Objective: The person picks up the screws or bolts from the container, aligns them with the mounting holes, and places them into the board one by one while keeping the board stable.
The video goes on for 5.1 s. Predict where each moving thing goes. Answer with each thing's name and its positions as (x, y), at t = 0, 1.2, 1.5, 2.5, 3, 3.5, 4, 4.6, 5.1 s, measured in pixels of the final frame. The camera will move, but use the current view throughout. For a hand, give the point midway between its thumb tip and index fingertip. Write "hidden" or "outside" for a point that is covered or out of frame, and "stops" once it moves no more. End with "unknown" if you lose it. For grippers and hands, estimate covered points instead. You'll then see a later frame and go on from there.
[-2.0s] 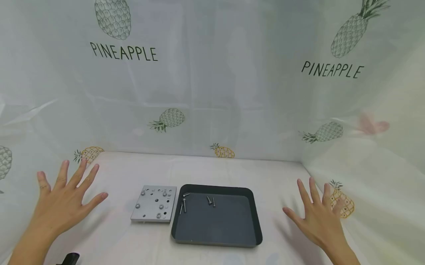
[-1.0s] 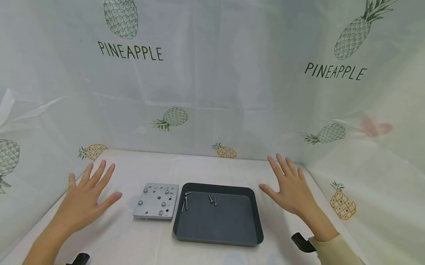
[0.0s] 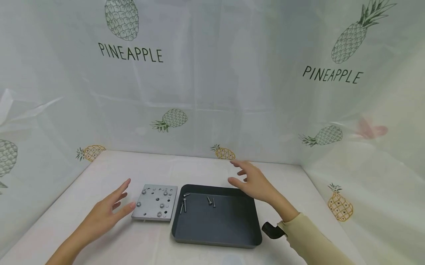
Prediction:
long thick silver bolt: (185, 205) (185, 205) (185, 205) (185, 205) (184, 206) (185, 208) (185, 206) (187, 201) (185, 192)
left hand: (130, 193) (136, 210) stops
right hand: (230, 172) (203, 188) (195, 191) (184, 202) (184, 205) (184, 206) (185, 203) (187, 198) (185, 190)

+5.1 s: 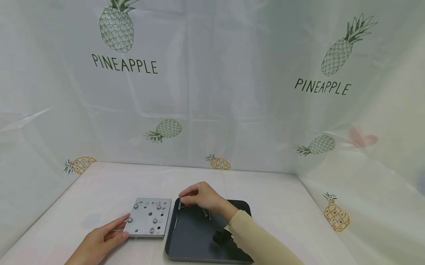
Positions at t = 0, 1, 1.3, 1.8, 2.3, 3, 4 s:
long thick silver bolt: (180, 204) (150, 194) (144, 194) (140, 196) (141, 196) (140, 199) (141, 200)
right hand: (179, 202) (148, 192) (142, 193) (137, 195) (137, 196) (138, 200) (180, 204)

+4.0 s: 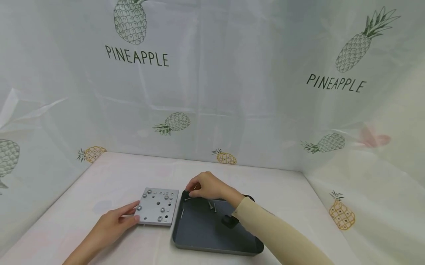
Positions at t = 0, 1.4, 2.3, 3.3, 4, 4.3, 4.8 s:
long thin silver screw: (182, 213) (182, 213) (183, 213) (184, 205) (173, 190) (165, 188) (162, 189)
right hand: (188, 196) (184, 214) (184, 214) (183, 206) (172, 190) (164, 187) (161, 188)

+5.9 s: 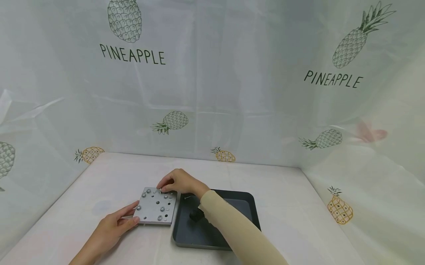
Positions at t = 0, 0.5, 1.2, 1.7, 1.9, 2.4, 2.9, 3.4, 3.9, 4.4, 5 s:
right hand: (158, 192) (158, 193) (180, 192) (188, 200) (187, 202) (185, 204) (184, 208) (185, 207) (186, 205) (186, 203) (180, 196)

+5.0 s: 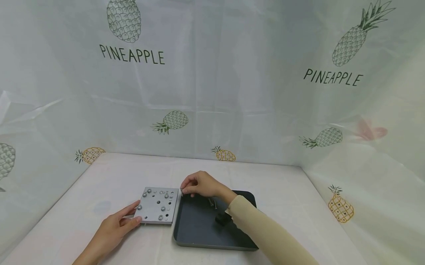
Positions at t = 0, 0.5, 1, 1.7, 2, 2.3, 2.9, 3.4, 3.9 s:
small silver screw: (182, 192) (175, 188) (172, 189) stops
right hand: (181, 195) (174, 189) (171, 191) (171, 193) (172, 192) (182, 188) (210, 201) (211, 205) (210, 208)

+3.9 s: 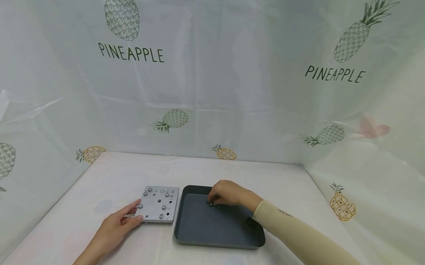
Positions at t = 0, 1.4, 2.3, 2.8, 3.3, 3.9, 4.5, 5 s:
short thick silver bolt: (211, 202) (209, 204) (209, 200) (203, 194) (188, 191) (175, 195) (170, 198) (170, 199)
right hand: (211, 207) (209, 209) (209, 202) (204, 196) (189, 192) (176, 195) (170, 200) (170, 203)

